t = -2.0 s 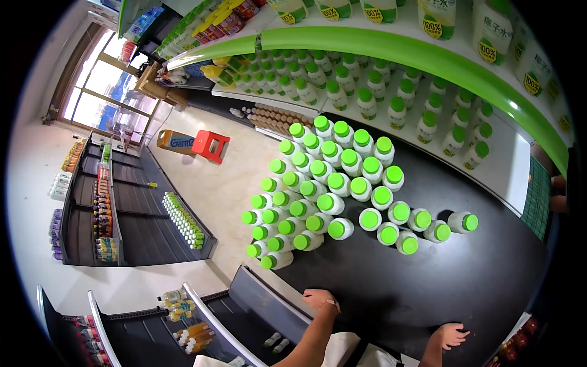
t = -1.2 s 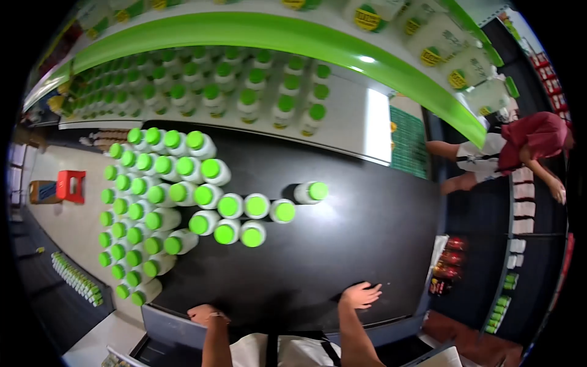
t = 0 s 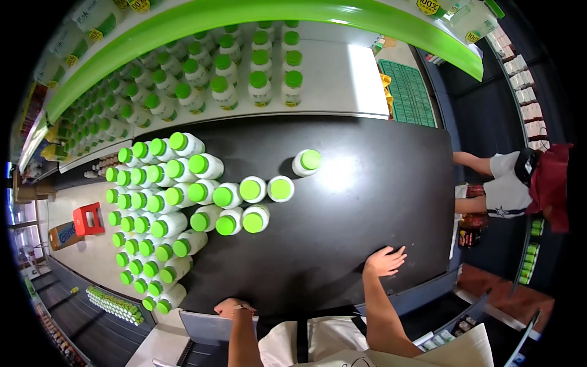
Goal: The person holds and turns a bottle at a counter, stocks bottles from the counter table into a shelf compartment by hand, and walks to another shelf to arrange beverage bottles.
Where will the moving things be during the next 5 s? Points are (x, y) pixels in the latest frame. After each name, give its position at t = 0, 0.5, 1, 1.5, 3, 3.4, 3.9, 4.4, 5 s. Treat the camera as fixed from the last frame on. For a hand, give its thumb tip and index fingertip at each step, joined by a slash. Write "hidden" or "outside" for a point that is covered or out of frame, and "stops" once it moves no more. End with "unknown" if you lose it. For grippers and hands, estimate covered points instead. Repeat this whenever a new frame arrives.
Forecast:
white bottle with green cap: (306, 162) (306, 162) (306, 162) (306, 162) (306, 162) (309, 163) (326, 143) (331, 69) hidden
left hand: (222, 307)/(232, 304) (219, 311)/(231, 306) (221, 311)/(231, 308) (222, 310)/(231, 308) (235, 300)/(241, 294) (308, 169)/(330, 155) (342, 131)/(338, 113) (343, 58)/(340, 46) (327, 45)/(326, 30)
right hand: (392, 248)/(405, 248) (393, 248)/(405, 248) (392, 248)/(404, 248) (392, 247)/(404, 248) (370, 235)/(375, 221) (308, 183)/(322, 148) (328, 156)/(324, 136) (333, 83)/(345, 75) (318, 90)/(328, 76)

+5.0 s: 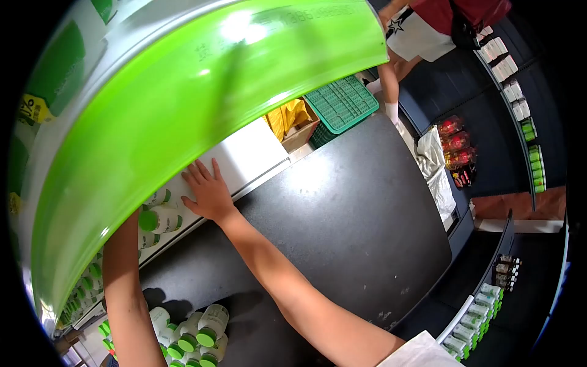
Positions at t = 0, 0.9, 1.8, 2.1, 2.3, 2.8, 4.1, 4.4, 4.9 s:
white bottle with green cap: (212, 324) (212, 324) (216, 316) (216, 312) (217, 315) (214, 316) (164, 141) stops
left hand: (157, 141)/(144, 123) (209, 327)/(171, 293) (200, 323)/(195, 327) (201, 321)/(196, 324) (203, 322)/(199, 325) (191, 311)/(185, 310) (156, 140)/(145, 124) (164, 135)/(154, 121) (165, 138)/(154, 123)
right hand: (184, 197)/(186, 171) (207, 226)/(203, 209) (215, 321)/(208, 309) (215, 321)/(208, 306) (217, 324)/(208, 306) (219, 343)/(201, 317) (172, 191)/(174, 158) (175, 194)/(176, 167) (189, 206)/(182, 188)

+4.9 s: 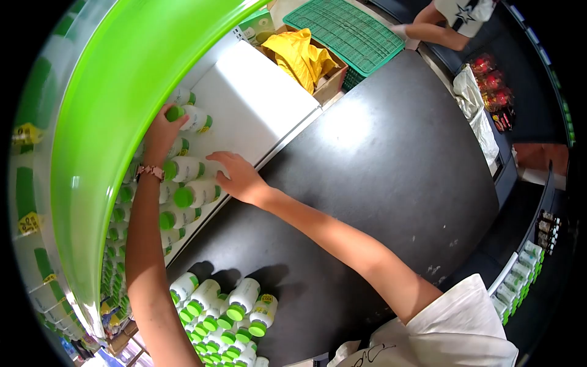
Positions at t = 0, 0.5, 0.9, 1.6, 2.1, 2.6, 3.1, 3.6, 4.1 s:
white bottle with green cap: (242, 299) (242, 299) (252, 289) (253, 217) (206, 143) (202, 141) stops
white bottle with green cap: (262, 315) (262, 315) (262, 315) (262, 315) (262, 315) (262, 315) (263, 312) (259, 250) (286, 245)
left hand: (185, 115)/(171, 104) (235, 307)/(222, 293) (245, 313)/(229, 304) (242, 238)/(219, 232) (204, 151)/(184, 139) (199, 152)/(175, 144) (273, 341)/(262, 327) (232, 273)/(225, 272) (261, 249)/(265, 257)
right hand: (222, 174)/(212, 158) (275, 277)/(266, 273) (258, 297)/(241, 283) (248, 247)/(238, 211) (213, 165)/(222, 144) (247, 208)/(242, 193) (286, 323)/(275, 300) (273, 279)/(262, 240) (296, 257)/(288, 231)

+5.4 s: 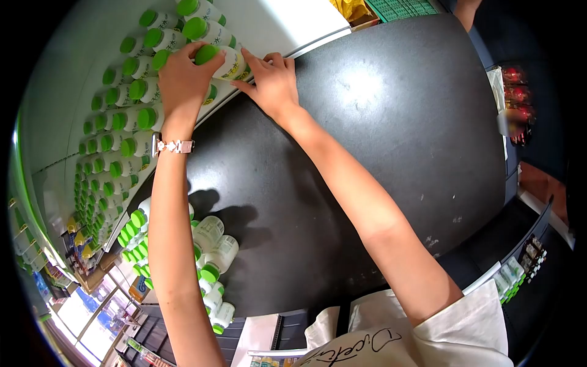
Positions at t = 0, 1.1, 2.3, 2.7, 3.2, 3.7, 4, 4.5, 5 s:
left hand: (226, 52)/(207, 49) (200, 34)/(196, 16) (338, 362)/(316, 351) outside outside (341, 343)/(341, 335) outside/(318, 364) (300, 360)/(299, 353) (280, 364)/(269, 352)
right hand: (235, 83)/(246, 51) (232, 81)/(246, 52) (391, 261)/(391, 249) (395, 288)/(398, 274) (379, 300)/(391, 283) (375, 293)/(384, 278) (375, 291)/(381, 275) (393, 292)/(396, 284) (332, 345)/(315, 350)

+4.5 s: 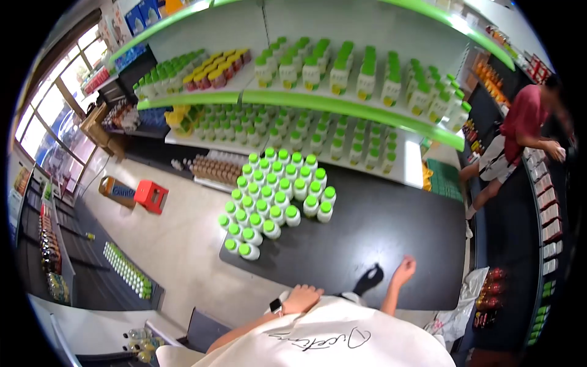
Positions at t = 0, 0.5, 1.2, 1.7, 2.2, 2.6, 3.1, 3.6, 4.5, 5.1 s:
white bottle with green cap: (249, 251) (249, 251) (250, 254) (274, 275) (333, 273) (396, 276) (387, 264) stops
left hand: (315, 299)/(318, 293) (300, 289)/(295, 279) (252, 259)/(245, 245) (270, 272)/(266, 262) (349, 257)/(343, 258) (417, 254)/(412, 262) (393, 240)/(394, 249) (389, 247)/(391, 255) (391, 247)/(399, 256) (394, 252)/(398, 259)
right hand: (406, 259)/(407, 258) (388, 247)/(386, 237) (256, 269)/(257, 261) (263, 284)/(273, 268) (329, 275)/(327, 264) (406, 271)/(393, 270) (404, 246)/(391, 254) (401, 250)/(390, 258) (398, 257)/(387, 260) (397, 260)/(389, 262)

